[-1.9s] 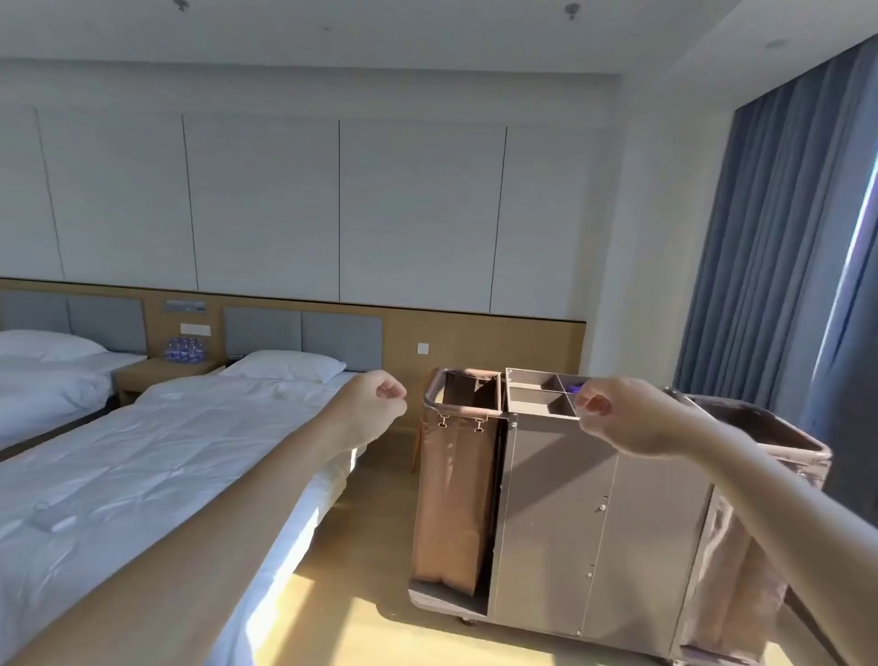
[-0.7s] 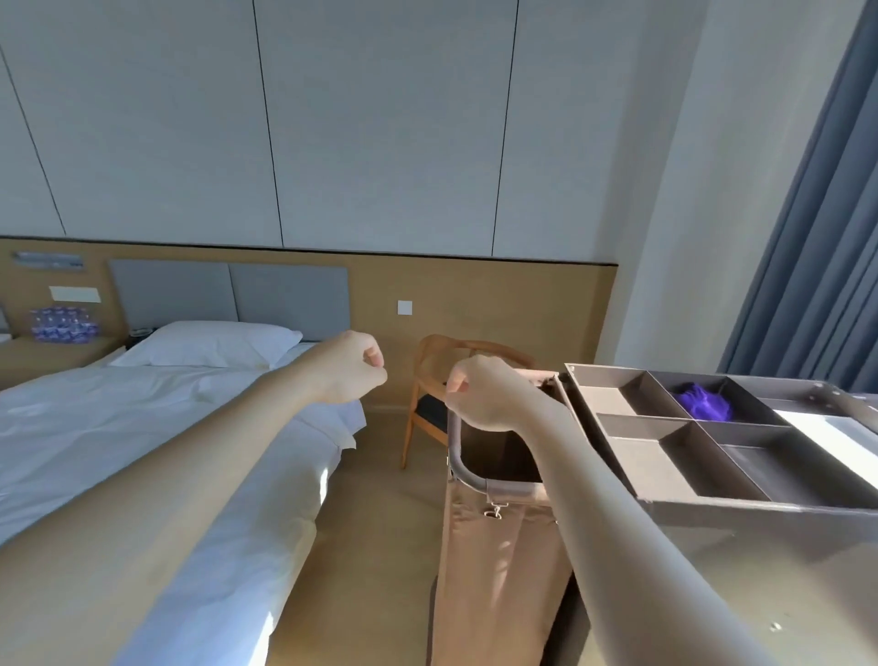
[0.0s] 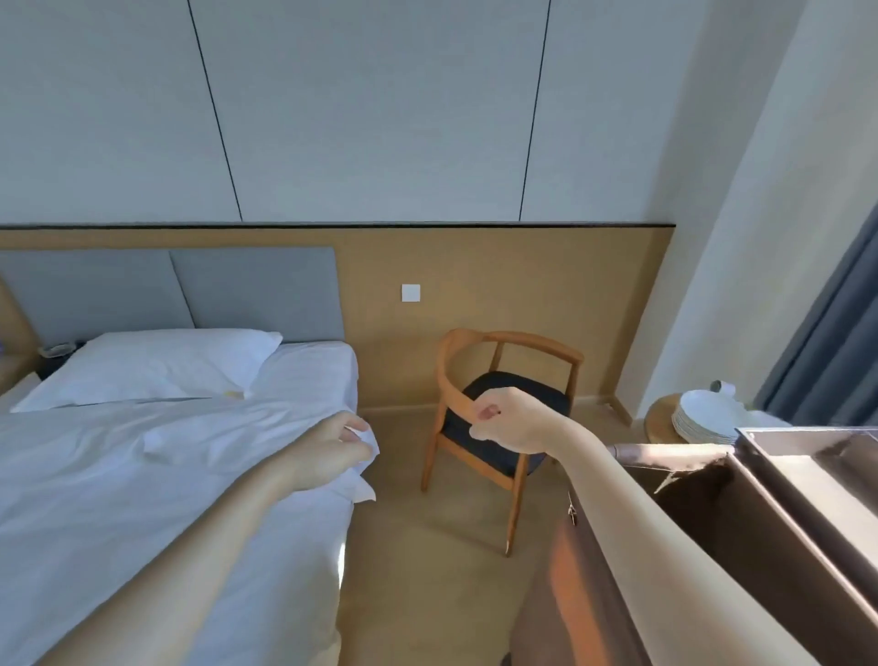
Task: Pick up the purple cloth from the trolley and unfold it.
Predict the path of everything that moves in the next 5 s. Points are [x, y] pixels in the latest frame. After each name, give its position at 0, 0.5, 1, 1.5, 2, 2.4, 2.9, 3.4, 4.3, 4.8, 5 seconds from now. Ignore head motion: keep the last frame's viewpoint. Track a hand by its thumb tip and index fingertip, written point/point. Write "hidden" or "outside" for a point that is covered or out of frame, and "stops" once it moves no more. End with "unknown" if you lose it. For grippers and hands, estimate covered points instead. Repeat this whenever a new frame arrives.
purple cloth: outside outside outside outside outside outside [871, 322] [700, 351] [616, 360] [655, 379] [663, 379]
left hand: [370, 445]/[369, 428] [476, 336]/[481, 333] [524, 300]/[529, 303] [651, 306]/[658, 309] [805, 364]/[816, 369] [843, 378]/[853, 383] [831, 327]/[843, 339] [705, 348]/[707, 357] [622, 353]/[624, 364] [668, 382]/[669, 388] [677, 380]/[675, 390]
right hand: [473, 426]/[468, 409] [594, 363]/[593, 359] [570, 326]/[570, 329] [681, 344]/[679, 352] outside outside [876, 326]/outside [704, 349]/[702, 360] [615, 362]/[616, 375] [640, 381]/[677, 378] [658, 383]/[683, 375]

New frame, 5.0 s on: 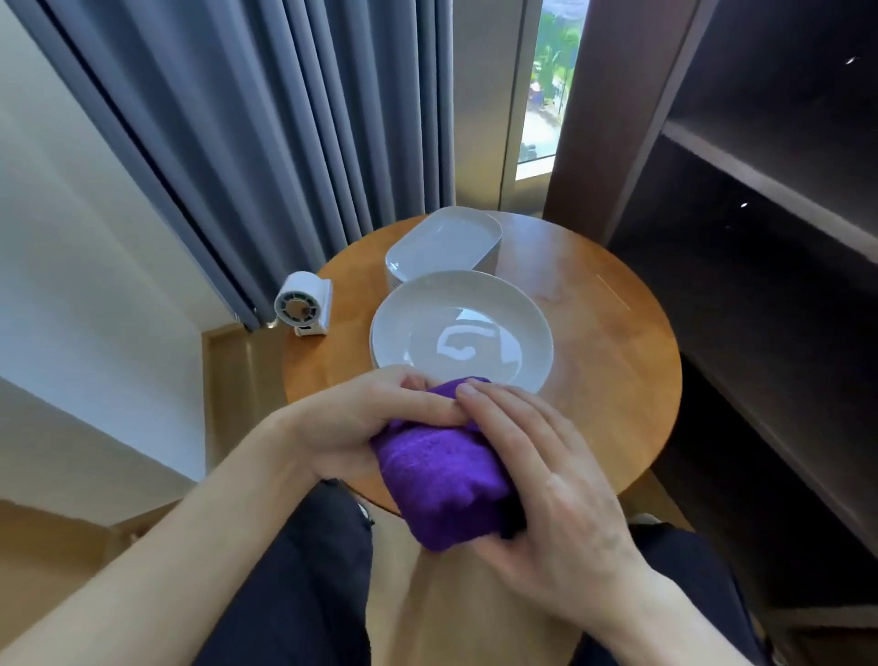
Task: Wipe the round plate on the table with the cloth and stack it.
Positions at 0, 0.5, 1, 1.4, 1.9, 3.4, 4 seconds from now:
purple cloth: [446, 470] [544, 618] [630, 466] [593, 391] [523, 495] [541, 301] [606, 346]
left hand: [471, 415]/[492, 430] [447, 558]/[439, 481] [419, 389]/[399, 346] [443, 417]/[409, 367] [440, 414]/[407, 365] [420, 404]/[404, 360] [425, 396]/[398, 379]
right hand: [451, 496]/[463, 385] [537, 565]/[538, 551] [633, 436]/[611, 430] [576, 419]/[572, 368] [541, 518]/[493, 473] [561, 310]/[526, 259] [615, 341]/[604, 295]

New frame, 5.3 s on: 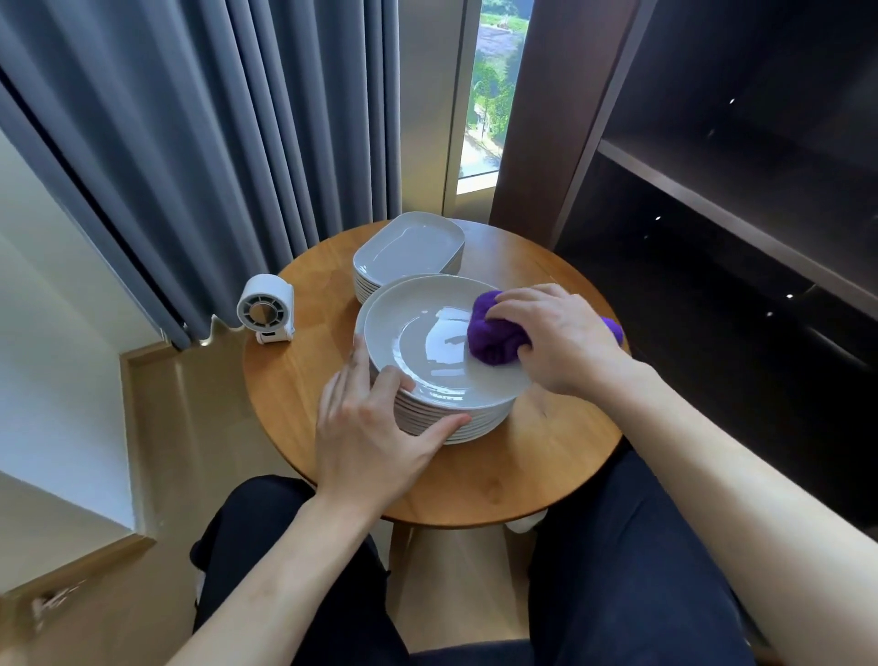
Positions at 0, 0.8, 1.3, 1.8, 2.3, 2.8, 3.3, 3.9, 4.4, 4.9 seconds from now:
purple cloth: [505, 330] [464, 316] [442, 394] [489, 321] [550, 383] [592, 436] [598, 424] [594, 442] [618, 413] [399, 359]
round white plate: [446, 341] [446, 341] [446, 341] [446, 341] [446, 341] [447, 338] [492, 286] [448, 319] [424, 342] [424, 340]
left hand: [466, 415]/[409, 394] [454, 406]/[384, 380] [450, 401]/[366, 337] [456, 406]/[390, 358] [452, 407]/[407, 384] [458, 405]/[408, 399] [540, 277]/[463, 332] [367, 243]/[413, 284] [342, 331]/[373, 334] [366, 369]/[370, 350]
right hand: [528, 341]/[486, 318] [454, 308]/[441, 303] [449, 378]/[403, 369] [476, 319]/[471, 301] [562, 369]/[522, 337] [602, 431]/[596, 406] [603, 417]/[602, 394] [598, 434]/[594, 406] [621, 404]/[614, 365] [404, 389]/[393, 329]

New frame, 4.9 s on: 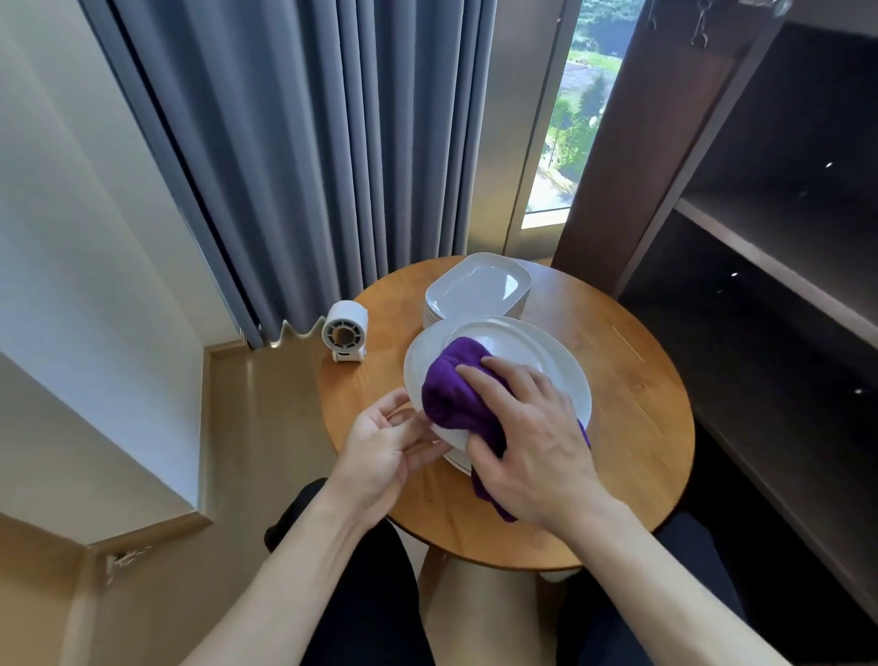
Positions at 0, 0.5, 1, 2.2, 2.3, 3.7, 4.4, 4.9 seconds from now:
purple cloth: [466, 401] [522, 355] [476, 366] [490, 454] [469, 428] [530, 405] [663, 467] [727, 449]
round white plate: [487, 383] [489, 383] [488, 385] [496, 383] [497, 382] [491, 382] [507, 365] [708, 317]
left hand: [434, 405]/[437, 386] [433, 402]/[436, 382] [437, 402]/[443, 379] [435, 402]/[440, 379] [438, 400]/[446, 379] [432, 403]/[436, 385] [475, 374]/[471, 341] [675, 358]/[699, 344]
right hand: [469, 430]/[463, 372] [519, 367]/[511, 326] [481, 349]/[454, 322] [484, 432]/[509, 414] [463, 421]/[480, 396] [539, 414]/[519, 366] [654, 450]/[655, 394] [732, 443]/[743, 425]

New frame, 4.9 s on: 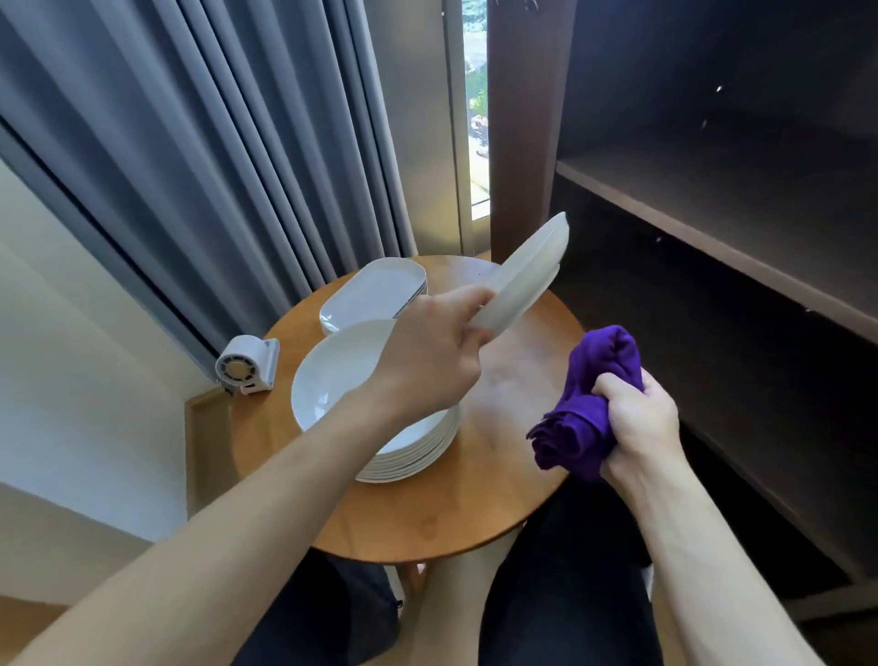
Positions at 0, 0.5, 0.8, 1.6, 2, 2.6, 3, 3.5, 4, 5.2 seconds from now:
purple cloth: [586, 405] [599, 406] [595, 403] [518, 418] [428, 391] [403, 443] [346, 384] [420, 436] [346, 384] [494, 450]
round white plate: [514, 282] [528, 324] [531, 332] stops
left hand: [479, 330]/[499, 311] [532, 373]/[548, 353] [533, 376]/[540, 379] [334, 449]/[327, 427] [331, 452]/[319, 434] [335, 451]/[316, 417] [332, 449]/[284, 392] [337, 452]/[302, 400] [333, 452]/[286, 392] [335, 445]/[344, 442]
right hand: [593, 398]/[594, 378] [606, 395]/[606, 379] [603, 392]/[605, 380] [515, 401]/[505, 384] [417, 364]/[407, 332] [405, 434]/[396, 426] [348, 390]/[336, 358] [393, 424]/[383, 418] [342, 387]/[335, 355] [500, 436]/[493, 406]

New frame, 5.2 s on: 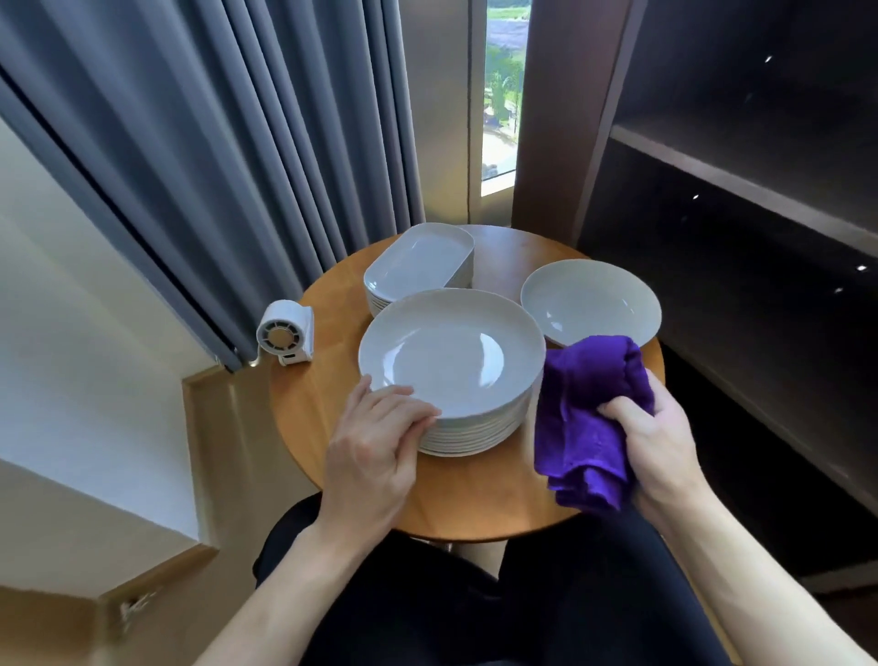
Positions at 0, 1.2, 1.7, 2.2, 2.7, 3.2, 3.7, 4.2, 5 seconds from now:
purple cloth: [593, 420] [500, 378] [398, 367] [402, 308] [484, 365] [331, 404] [345, 392] [448, 355] [630, 425]
round white plate: [451, 352] [413, 358] [421, 368] [433, 363] [427, 360] [422, 355] stops
left hand: [420, 415]/[431, 412] [334, 359]/[356, 349] [340, 382]/[357, 372] [352, 377]/[362, 369] [356, 371]/[358, 363] [346, 362]/[356, 362] [311, 355]/[350, 348] [369, 379]/[362, 368] [372, 371]/[364, 350]
right hand: [596, 405]/[592, 374] [499, 356]/[480, 303] [384, 343]/[358, 327] [384, 278]/[374, 283] [484, 309]/[513, 315] [321, 374]/[350, 352] [336, 372]/[328, 349] [428, 323]/[431, 309] [624, 394]/[617, 386]

